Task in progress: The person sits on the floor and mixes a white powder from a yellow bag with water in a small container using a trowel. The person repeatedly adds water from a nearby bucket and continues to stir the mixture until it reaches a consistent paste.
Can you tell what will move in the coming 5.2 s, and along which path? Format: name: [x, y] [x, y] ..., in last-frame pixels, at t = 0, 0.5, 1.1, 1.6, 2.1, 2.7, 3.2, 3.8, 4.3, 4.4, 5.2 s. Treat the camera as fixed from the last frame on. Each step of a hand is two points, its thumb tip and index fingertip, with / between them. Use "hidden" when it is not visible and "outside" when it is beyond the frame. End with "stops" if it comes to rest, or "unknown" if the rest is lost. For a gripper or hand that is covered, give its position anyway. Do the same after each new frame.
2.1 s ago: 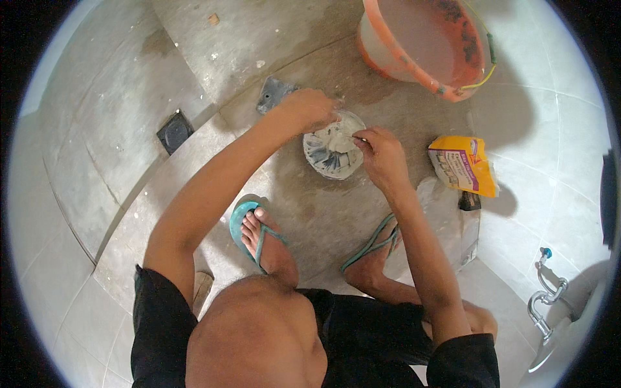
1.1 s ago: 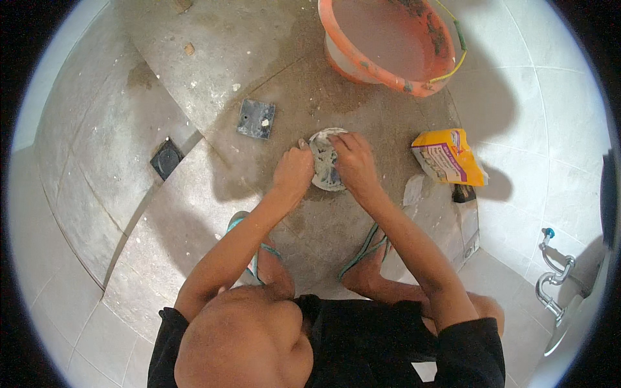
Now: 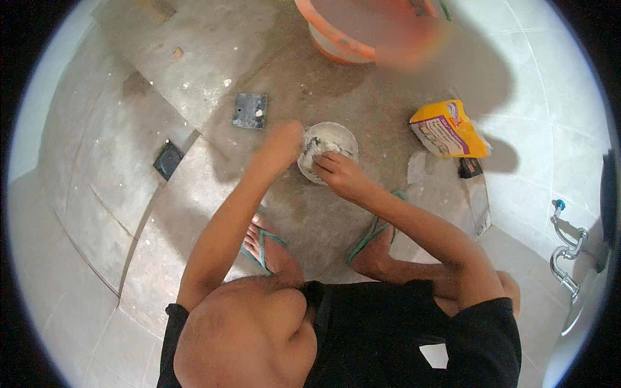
small trowel with dark handle: [318, 155] [308, 152] [333, 150] [338, 145] [338, 145] [338, 145] [338, 145] [338, 145] [339, 146] [339, 146] [384, 141]
left hand: [299, 141]/[296, 137] [301, 141]/[299, 135] [302, 139]/[295, 131] [290, 144]/[288, 125] [291, 131]/[281, 115] [299, 132]/[292, 117] [327, 11]/outside [335, 22]/[336, 20] [360, 21]/[351, 13] [336, 59]/[322, 47] [302, 174]/[296, 173]
right hand: [322, 174]/[315, 164] [326, 178]/[317, 171] [340, 151]/[335, 146] [384, 29]/[382, 23] [413, 48]/[415, 50] [413, 113]/[406, 110] [358, 118]/[352, 106] [371, 101]/[366, 86] [346, 154]/[343, 148] [348, 156]/[341, 148] [399, 147]/[387, 138]

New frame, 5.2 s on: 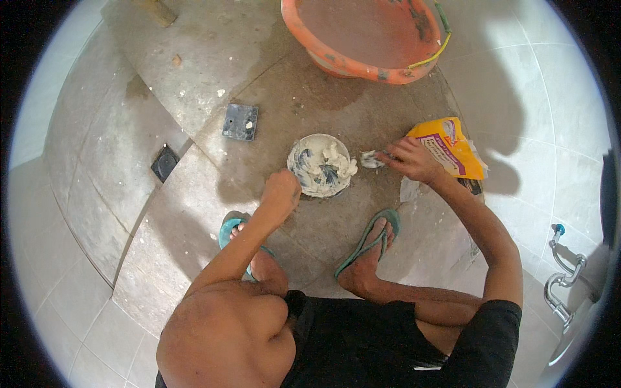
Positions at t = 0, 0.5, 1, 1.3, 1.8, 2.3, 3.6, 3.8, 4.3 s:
small trowel with dark handle: [376, 158] [383, 151] [373, 163] [361, 169] [380, 159] [346, 168] [321, 153] [325, 153] [326, 153]
left hand: [294, 186]/[288, 185] [294, 172]/[275, 173] [287, 173]/[287, 141] [286, 172]/[290, 139] [292, 166]/[293, 139] [293, 167]/[295, 144] stops
right hand: [392, 164]/[379, 155] [388, 154]/[392, 150] [383, 165]/[385, 165] [366, 172]/[367, 171] [389, 167]/[388, 161] [351, 171]/[354, 165] [332, 165]/[322, 152] [332, 165]/[324, 150] [334, 160]/[328, 146]

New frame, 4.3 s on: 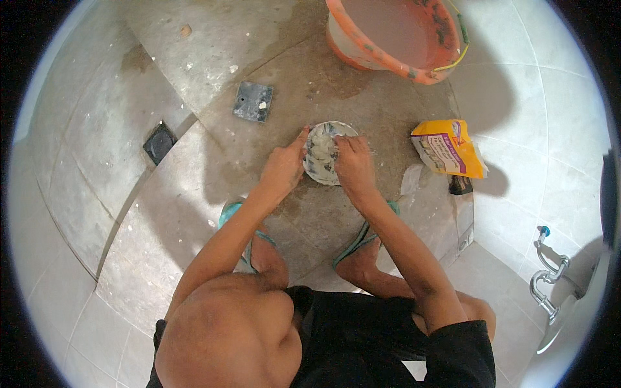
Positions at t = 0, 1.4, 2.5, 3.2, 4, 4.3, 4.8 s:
small trowel with dark handle: [337, 141] [356, 147] [326, 143] [331, 153] [322, 160] [322, 162] [332, 155]
left hand: [305, 154]/[306, 130] [307, 177]/[297, 136] [310, 167]/[313, 134] [309, 166]/[310, 141] [302, 176]/[311, 138] [303, 177]/[308, 140] [311, 166]/[309, 136]
right hand: [344, 149]/[340, 134] [354, 155]/[353, 142] [337, 159]/[330, 148] [337, 159]/[329, 149] [330, 169]/[321, 159] [326, 177]/[321, 169] [343, 163]/[338, 154]

